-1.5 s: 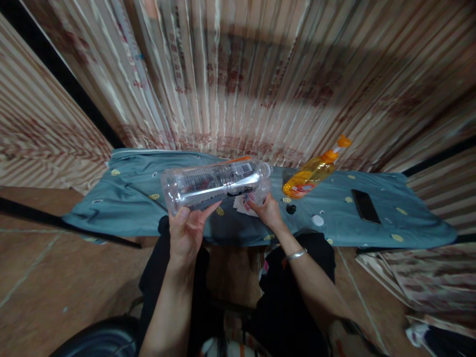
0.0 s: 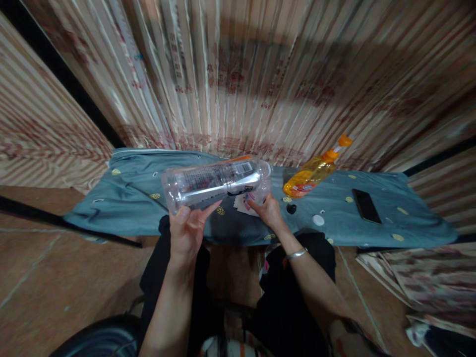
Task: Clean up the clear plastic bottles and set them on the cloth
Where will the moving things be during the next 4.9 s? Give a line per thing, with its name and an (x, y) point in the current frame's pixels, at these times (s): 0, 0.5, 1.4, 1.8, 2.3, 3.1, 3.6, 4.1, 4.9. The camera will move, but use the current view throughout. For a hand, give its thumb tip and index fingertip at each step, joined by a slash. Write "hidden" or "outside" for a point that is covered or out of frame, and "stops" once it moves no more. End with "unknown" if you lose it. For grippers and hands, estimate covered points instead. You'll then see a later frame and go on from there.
left hand: (189, 203)/(187, 180) (189, 203)/(187, 180) (185, 204)/(182, 181) (184, 204)/(182, 181) (184, 203)/(179, 179) (184, 203)/(174, 178) (184, 203)/(177, 178) (185, 202)/(178, 179) (183, 203)/(173, 179)
right hand: (249, 201)/(257, 192) (248, 201)/(258, 192) (245, 200)/(254, 194) (245, 201)/(254, 193) (245, 201)/(254, 195) (243, 200)/(253, 195) (244, 200)/(253, 196) (247, 193)/(272, 169) (249, 180)/(252, 171)

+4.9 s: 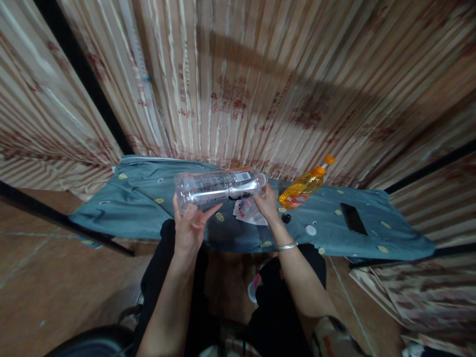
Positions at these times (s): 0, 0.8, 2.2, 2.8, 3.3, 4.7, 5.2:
right hand: (250, 189)/(252, 181) (249, 187)/(257, 178) (246, 191)/(264, 176) (246, 191)/(262, 176) (246, 191)/(263, 177) (246, 208)/(264, 190) (245, 207)/(253, 198)

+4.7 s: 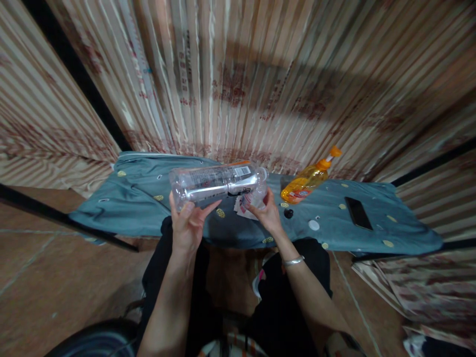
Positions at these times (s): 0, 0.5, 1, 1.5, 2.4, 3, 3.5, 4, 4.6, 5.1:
right hand: (246, 204)/(264, 185) (245, 202)/(254, 194) stops

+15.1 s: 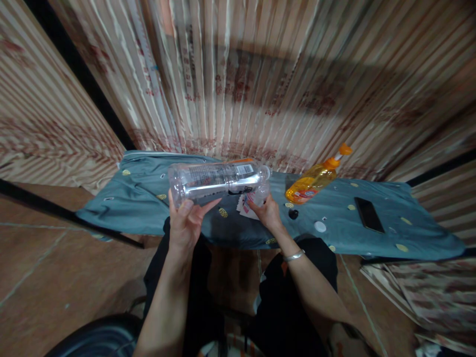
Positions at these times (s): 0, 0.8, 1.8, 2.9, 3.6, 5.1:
large clear plastic bottle with orange and black label: (219, 181) (219, 181) (219, 181) (218, 181) (219, 181) (228, 186)
left hand: (194, 198)/(184, 175) (193, 198)/(185, 176) (194, 198)/(185, 176) (193, 199)/(185, 178) (193, 198)/(186, 178) (202, 201)/(192, 181)

